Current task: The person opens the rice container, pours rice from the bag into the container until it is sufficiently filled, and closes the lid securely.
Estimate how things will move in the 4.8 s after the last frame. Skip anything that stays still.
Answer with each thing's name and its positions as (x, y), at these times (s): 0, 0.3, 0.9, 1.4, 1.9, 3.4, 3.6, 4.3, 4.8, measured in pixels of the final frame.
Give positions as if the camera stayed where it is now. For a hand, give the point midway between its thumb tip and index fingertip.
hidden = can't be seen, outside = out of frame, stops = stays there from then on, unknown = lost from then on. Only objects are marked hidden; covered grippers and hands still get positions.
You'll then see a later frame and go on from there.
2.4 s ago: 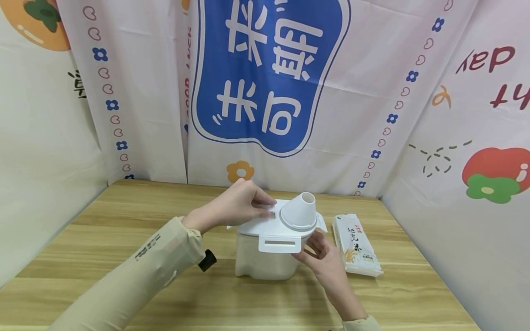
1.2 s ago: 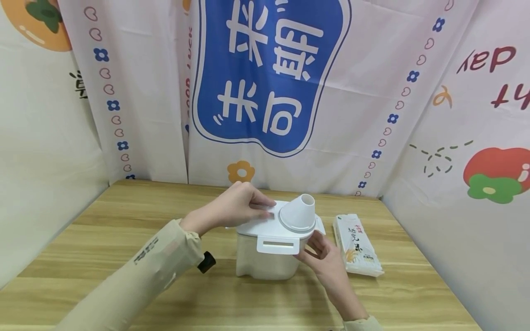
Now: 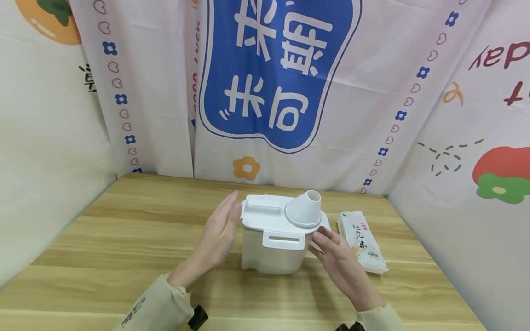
left hand: (231, 198) (234, 201) (233, 207) (232, 212) (235, 214) stops

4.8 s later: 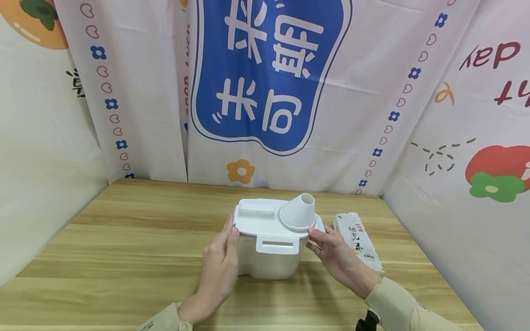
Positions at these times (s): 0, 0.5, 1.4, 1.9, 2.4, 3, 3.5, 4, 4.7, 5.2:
left hand: (228, 222) (229, 222) (229, 221) (229, 221) (229, 221) (230, 221) (230, 220) (237, 214) stops

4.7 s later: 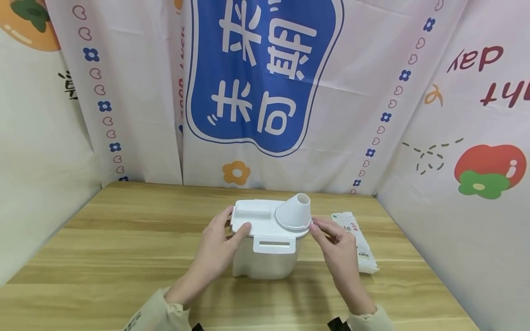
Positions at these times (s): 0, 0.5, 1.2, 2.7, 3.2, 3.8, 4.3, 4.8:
left hand: (235, 214) (237, 214) (236, 214) (235, 214) (235, 215) (235, 215) (236, 215) (222, 203)
right hand: (302, 223) (304, 225) (306, 226) (306, 226) (306, 226) (306, 226) (305, 226) (304, 244)

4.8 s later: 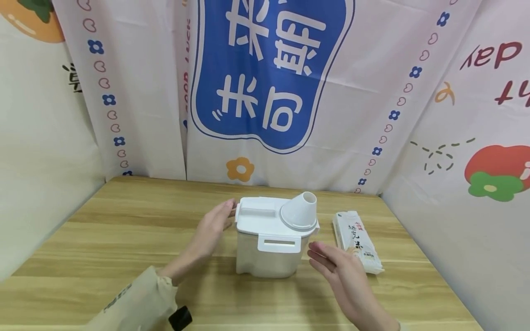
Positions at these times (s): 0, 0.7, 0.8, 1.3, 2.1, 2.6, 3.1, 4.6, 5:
left hand: (227, 200) (237, 193) (237, 194) (232, 202) (234, 232) (241, 228) (246, 232) (242, 213) (242, 213)
right hand: (309, 244) (297, 246) (294, 244) (287, 230) (280, 217) (281, 214) (281, 212) (282, 229) (281, 229)

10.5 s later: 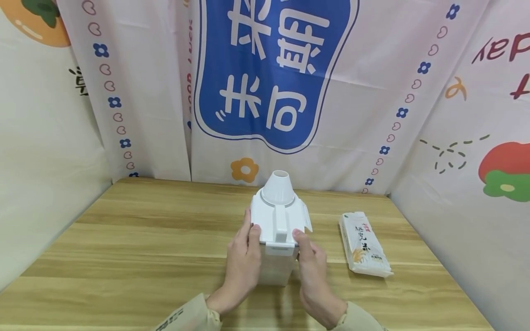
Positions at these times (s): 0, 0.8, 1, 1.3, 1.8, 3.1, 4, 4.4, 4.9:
left hand: (245, 216) (245, 216) (245, 215) (245, 215) (244, 215) (245, 215) (256, 221) stops
right hand: (283, 237) (283, 236) (283, 237) (283, 235) (281, 234) (281, 235) (295, 219) (293, 217) (291, 218)

